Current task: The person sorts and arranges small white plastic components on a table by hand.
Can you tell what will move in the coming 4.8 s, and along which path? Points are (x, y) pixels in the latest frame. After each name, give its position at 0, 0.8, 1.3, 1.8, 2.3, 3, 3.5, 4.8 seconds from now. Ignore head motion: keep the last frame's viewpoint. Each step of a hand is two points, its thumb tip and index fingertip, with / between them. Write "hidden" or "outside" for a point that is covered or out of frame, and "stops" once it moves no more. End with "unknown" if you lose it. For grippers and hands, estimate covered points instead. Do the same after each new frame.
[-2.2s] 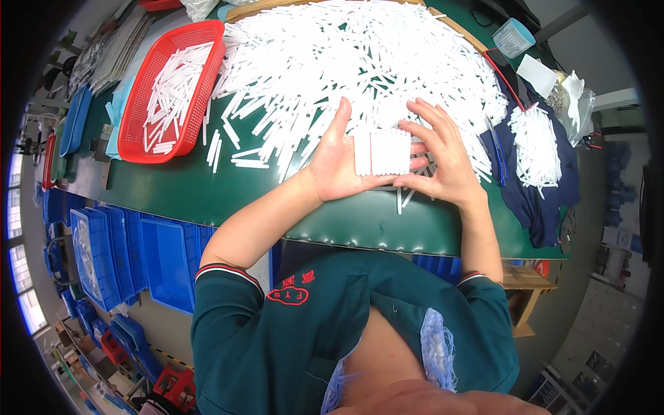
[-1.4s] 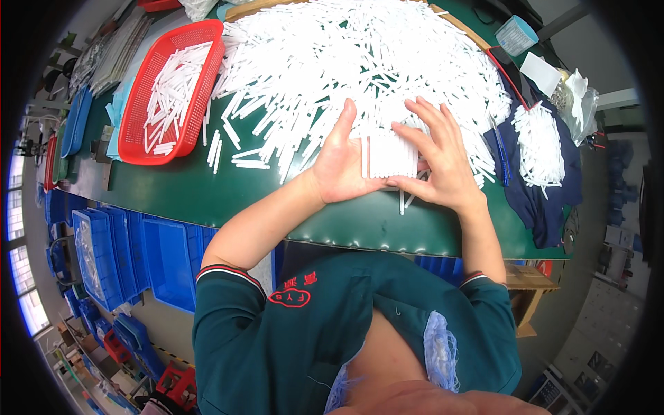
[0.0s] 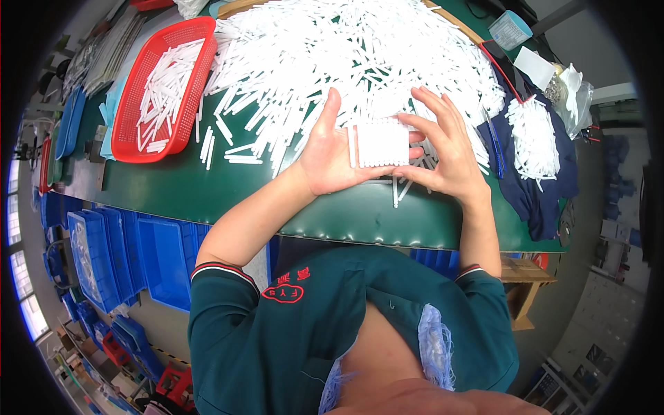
right hand: (399, 168)/(404, 116) (384, 199)/(377, 130) (390, 190)/(384, 127) (393, 185)/(386, 127) (382, 196)/(377, 130) (390, 190)/(393, 114) (447, 125)/(458, 83) (396, 170)/(395, 120)

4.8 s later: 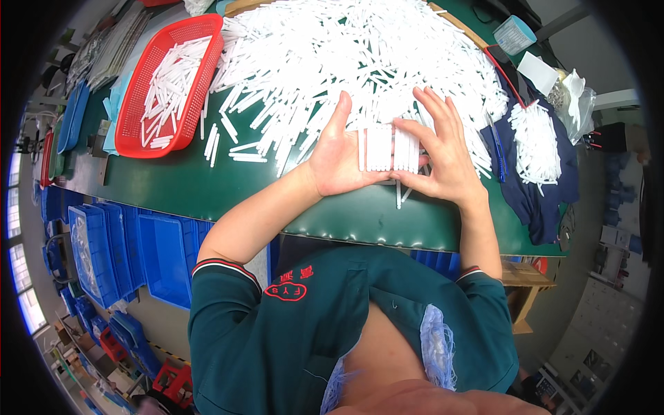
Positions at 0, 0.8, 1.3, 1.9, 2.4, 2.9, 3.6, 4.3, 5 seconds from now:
bunch of white plastic tubes: (388, 148) (389, 148) (383, 141) (377, 131) (377, 130) (376, 129) (373, 124) (366, 140) (366, 142)
left hand: (332, 88)/(414, 116) (336, 87)/(414, 122) (330, 81)/(410, 115) (320, 77)/(398, 103) (316, 77)/(396, 102) (317, 76)/(394, 101) (319, 77)/(391, 93) (378, 116)/(386, 116) (386, 119)/(387, 118)
right hand: (399, 172)/(399, 122) (402, 170)/(401, 122) (411, 165)/(414, 113) (412, 154)/(412, 127) (412, 150)/(411, 130) (413, 146)/(413, 139) (404, 147)/(412, 141) (405, 143)/(398, 147) (401, 151)/(398, 145)

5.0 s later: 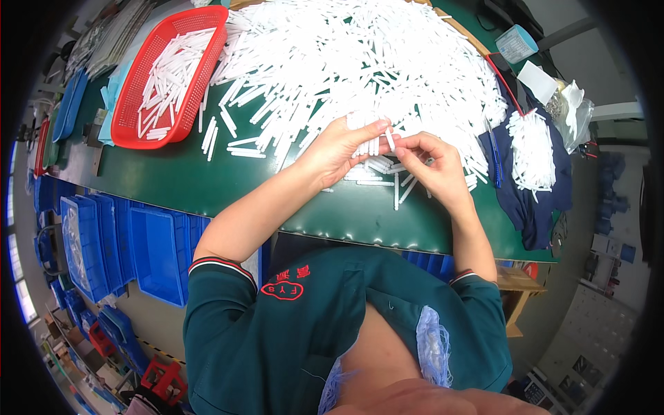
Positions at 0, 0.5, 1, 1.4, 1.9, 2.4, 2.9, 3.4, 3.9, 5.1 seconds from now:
bunch of white plastic tubes: (366, 143) (367, 145) (323, 128) (331, 139) (334, 147) (333, 142) (333, 151) (333, 153) (335, 158) (372, 148)
single white plastic tube: (390, 139) (390, 143) (355, 115) hidden hidden hidden hidden hidden hidden hidden
left hand: (388, 121)/(388, 119) (384, 122)/(387, 125) (334, 102)/(345, 101) (322, 104)/(340, 109) (322, 103)/(341, 106) (332, 112)/(351, 116) (335, 118)/(351, 121) (336, 121)/(354, 124) (338, 123)/(356, 124) (374, 126)/(395, 131)
right hand: (400, 153)/(397, 147) (405, 156)/(404, 154) (369, 178)/(369, 153) (344, 163)/(360, 125) (345, 162)/(359, 151) (336, 172)/(349, 106) (334, 177)/(343, 118) (333, 178)/(335, 122) (337, 182)/(338, 128) (394, 169)/(437, 105)

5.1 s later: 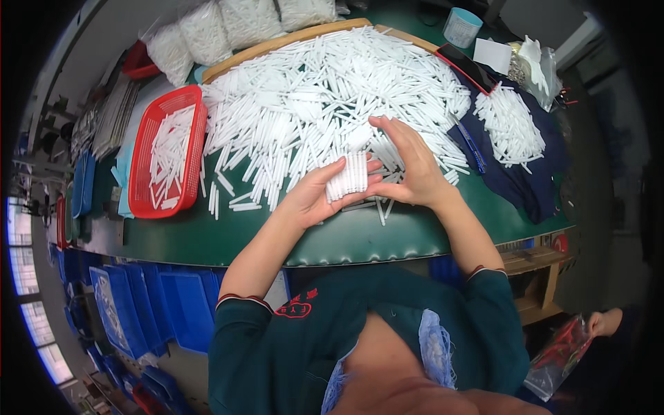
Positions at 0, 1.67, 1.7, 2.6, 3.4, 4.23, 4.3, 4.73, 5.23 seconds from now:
bunch of white plastic tubes: (349, 176) (351, 178) (351, 178) (354, 181) (359, 185) (363, 184) (363, 184) (359, 179) (359, 180)
left hand: (342, 156)/(366, 154) (305, 134)/(375, 149) (304, 134)/(375, 148) (311, 138)/(375, 151) (319, 142)/(380, 159) (328, 144)/(383, 162) (329, 146)/(382, 163) (309, 137)/(379, 156) (308, 136)/(380, 156)
right hand: (368, 189)/(381, 120) (367, 202)/(366, 134) (367, 203)/(364, 136) (364, 203)/(354, 152) (361, 197)/(359, 142) (353, 202)/(352, 148) (353, 201)/(352, 148) (382, 158)/(390, 115) (397, 138)/(396, 113)

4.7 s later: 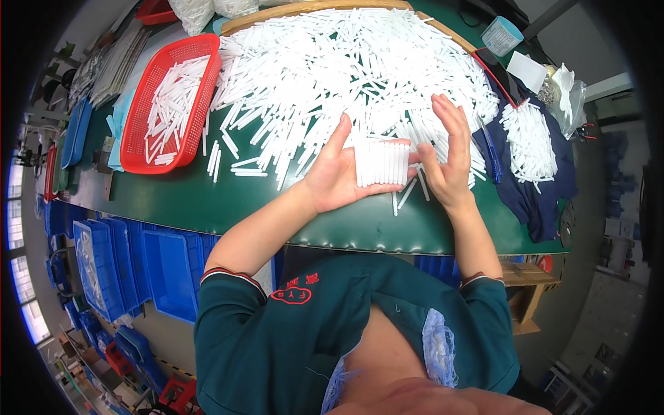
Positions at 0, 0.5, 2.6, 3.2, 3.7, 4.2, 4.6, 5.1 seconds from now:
left hand: (338, 108)/(404, 144) (337, 107)/(406, 144) (329, 103)/(404, 134) (327, 102)/(399, 128) (330, 103)/(400, 126) (331, 103)/(400, 127) (331, 103)/(402, 130) (331, 102)/(405, 133)
right hand: (411, 146)/(429, 105) (430, 130)/(435, 105) unknown

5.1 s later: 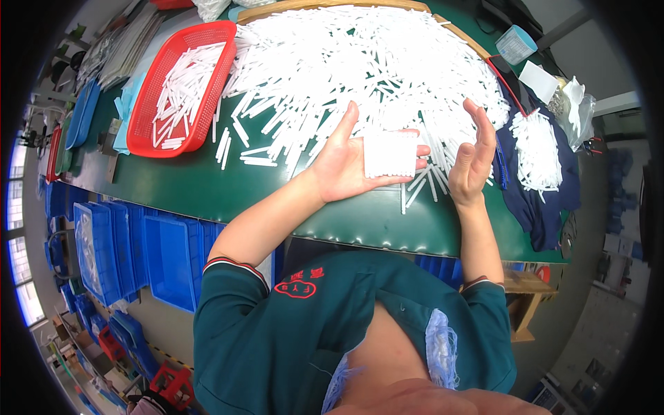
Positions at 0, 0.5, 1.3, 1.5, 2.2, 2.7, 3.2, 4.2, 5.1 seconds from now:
bunch of white plastic tubes: (390, 154) (390, 154) (178, 92) hidden hidden hidden hidden hidden hidden
small bunch of white plastic tubes: hidden hidden hidden hidden hidden (338, 54) (381, 86) (404, 145) (338, 70)
left hand: (346, 96)/(417, 133) (346, 96)/(416, 132) (133, 81)/(164, 59) (141, 71)/(155, 67) (320, 78)/(350, 52) (330, 66)/(341, 49) (395, 76)/(396, 81) (423, 133)/(423, 130) (346, 55)/(348, 52)

